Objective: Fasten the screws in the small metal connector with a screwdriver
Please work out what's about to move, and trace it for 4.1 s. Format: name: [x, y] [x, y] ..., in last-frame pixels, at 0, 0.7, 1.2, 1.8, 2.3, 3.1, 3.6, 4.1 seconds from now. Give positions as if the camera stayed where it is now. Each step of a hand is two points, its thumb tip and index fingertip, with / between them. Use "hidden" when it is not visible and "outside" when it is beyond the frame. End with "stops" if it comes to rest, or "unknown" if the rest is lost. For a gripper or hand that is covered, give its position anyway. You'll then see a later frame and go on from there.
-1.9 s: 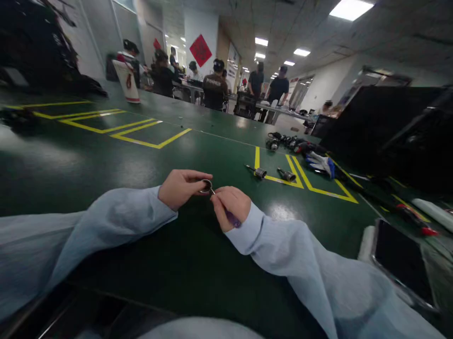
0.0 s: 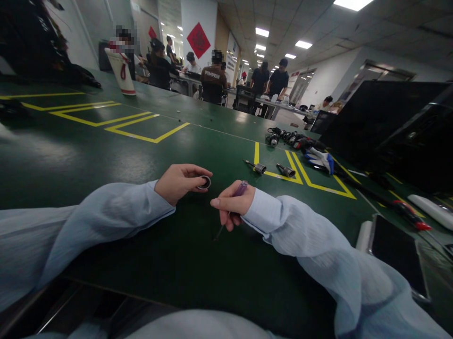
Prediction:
small round metal connector: [203, 183] [207, 183] [208, 185] [211, 194] [212, 197] [214, 199] [218, 198] [213, 179]
purple-handled screwdriver: [236, 196] [248, 184] [239, 196] [237, 196] [239, 195] [238, 196] [242, 183] [260, 181]
left hand: [213, 182]/[213, 176] [211, 183]/[215, 176] [211, 186]/[216, 177] [224, 203]/[224, 185] [223, 208]/[226, 194] [225, 206]/[224, 193] [225, 201]/[225, 189] [212, 180]/[216, 171]
right hand: [204, 203]/[222, 221] [223, 178]/[229, 198] [214, 197]/[227, 213] [214, 199]/[225, 213] [215, 200]/[225, 214] [216, 205]/[228, 217] [221, 187]/[227, 200] [242, 164]/[237, 183]

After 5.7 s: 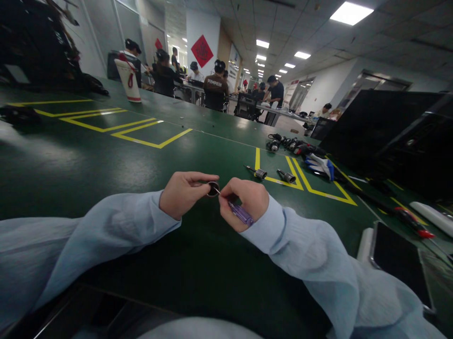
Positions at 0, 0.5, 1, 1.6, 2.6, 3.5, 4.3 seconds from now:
small round metal connector: [212, 189] [212, 190] [214, 185] [213, 181] [210, 187] [237, 158] [228, 180]
purple-handled screwdriver: [236, 210] [240, 203] [238, 204] [252, 190] [237, 211] [262, 169] [267, 172]
left hand: [217, 189]/[221, 179] [216, 189]/[221, 181] [218, 191]/[218, 176] [216, 183]/[215, 173] [216, 186]/[217, 179] [241, 160]/[244, 152] [236, 191]/[228, 180]
right hand: [222, 201]/[222, 201] [224, 196]/[225, 200] [222, 198]/[223, 202] [233, 180]/[236, 188] [222, 201]/[221, 205] [256, 170]/[262, 165] [257, 165]/[254, 167]

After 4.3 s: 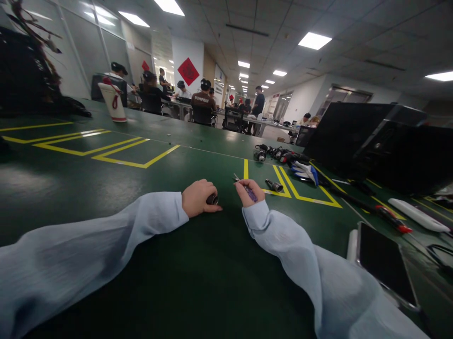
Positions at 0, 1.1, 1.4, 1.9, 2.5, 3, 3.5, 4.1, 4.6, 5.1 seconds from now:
small round metal connector: [213, 200] [193, 210] [192, 207] [192, 209] [192, 209] [192, 210] [194, 213] [193, 212] [193, 212] [194, 216]
purple-handled screwdriver: [248, 190] [218, 216] [215, 213] [215, 214] [215, 214] [216, 215] [227, 221] [218, 214] [218, 215] [225, 226]
left hand: [221, 211]/[214, 200] [203, 209]/[197, 212] [203, 208]/[197, 211] [204, 210]/[196, 214] [205, 212]/[198, 214] [204, 212]/[198, 215] [204, 215]/[200, 218] [204, 214]/[199, 217] [203, 215]/[199, 218] [204, 220]/[199, 222]
right hand: [238, 185]/[236, 186] [213, 208]/[204, 216] [215, 207]/[207, 212] [215, 208]/[207, 214] [216, 207]/[207, 214] [215, 208]/[208, 217] [211, 213]/[206, 218] [216, 209]/[212, 215] [215, 209]/[211, 213] [211, 218]/[204, 228]

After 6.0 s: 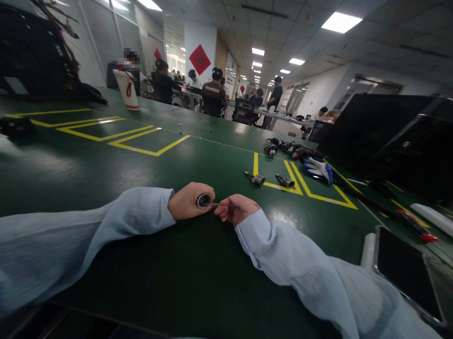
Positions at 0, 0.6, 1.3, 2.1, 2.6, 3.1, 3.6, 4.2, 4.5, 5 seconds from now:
small round metal connector: [204, 201] [206, 204] [203, 196] [205, 198] [205, 193] [200, 180] [218, 173] [215, 196] [210, 221] [205, 209]
purple-handled screwdriver: [231, 207] [239, 215] [231, 204] [233, 202] [177, 262] [221, 204] [229, 175] [223, 191] [219, 217] [232, 211]
left hand: [215, 206]/[209, 207] [216, 210]/[210, 212] [216, 203]/[209, 202] [220, 208]/[211, 205] [217, 200]/[208, 197] [211, 186]/[203, 183] [223, 178]/[219, 174] [219, 199]/[215, 197] [212, 224]/[206, 220] [209, 232]/[208, 219]
right hand: [227, 198]/[222, 205] [224, 203]/[217, 216] [230, 195]/[224, 202] [233, 192]/[228, 200] [170, 297]/[169, 279] [214, 208]/[214, 207] [227, 177]/[225, 176] [221, 194]/[221, 192] [214, 215]/[215, 216] [222, 211]/[218, 209]

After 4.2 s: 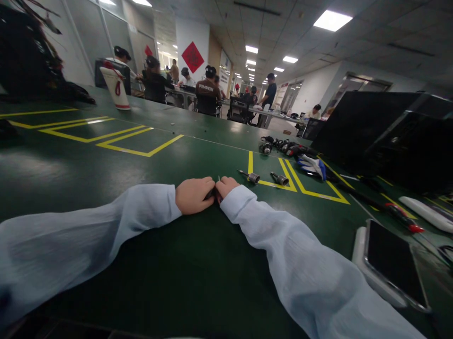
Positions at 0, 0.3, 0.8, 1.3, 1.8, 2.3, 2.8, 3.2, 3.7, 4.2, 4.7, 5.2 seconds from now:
small round metal connector: [211, 194] [206, 219] [202, 207] [197, 196] [197, 192] [202, 200] [204, 208] [202, 209] stops
purple-handled screwdriver: [219, 189] [215, 215] [228, 208] [243, 199] [234, 208] [244, 211] [232, 226] [228, 232] [226, 234] [228, 234] [227, 233] [243, 201]
left hand: [215, 197]/[211, 195] [209, 222]/[203, 218] [206, 229]/[205, 217] [204, 207]/[206, 197] [203, 202]/[208, 188] [203, 204]/[207, 191] [207, 213]/[208, 199] stops
right hand: [217, 192]/[217, 190] [210, 213]/[211, 214] [218, 208]/[214, 207] [231, 188]/[234, 209] [215, 203]/[221, 224] [229, 202]/[224, 217] [214, 222]/[213, 229] [208, 229]/[210, 234] [207, 233]/[207, 237] [208, 230]/[208, 236] [207, 231]/[207, 236] [225, 191]/[229, 212]

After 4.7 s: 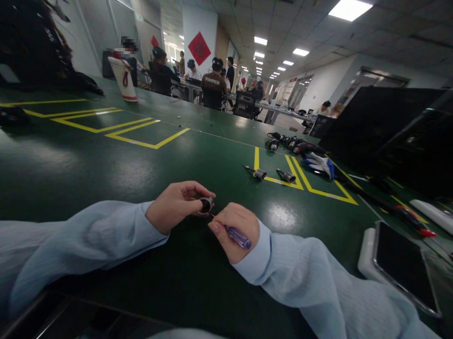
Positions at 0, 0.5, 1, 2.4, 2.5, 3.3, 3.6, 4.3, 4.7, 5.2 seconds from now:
small round metal connector: [205, 206] [204, 206] [205, 207] [205, 203] [205, 204] [203, 204] [203, 204] [203, 198] [196, 184] [194, 184]
purple-handled screwdriver: [233, 233] [250, 199] [244, 204] [231, 235] [232, 235] [241, 203] [236, 203] [246, 201] [225, 203] [222, 203]
left hand: [211, 206]/[213, 197] [210, 207]/[212, 197] [210, 209]/[212, 199] [211, 203]/[213, 194] [211, 203]/[213, 195] [209, 205]/[212, 195] [209, 205]/[211, 195] [210, 199]/[208, 189] [205, 186]/[199, 177] [201, 186]/[196, 176]
right hand: [212, 230]/[211, 235] [231, 188]/[234, 210] [225, 196]/[229, 219] [211, 225]/[212, 230] [211, 225]/[212, 230] [224, 194]/[225, 213] [216, 196]/[221, 214] [232, 192]/[230, 210] [210, 196]/[206, 212] [204, 199]/[201, 213]

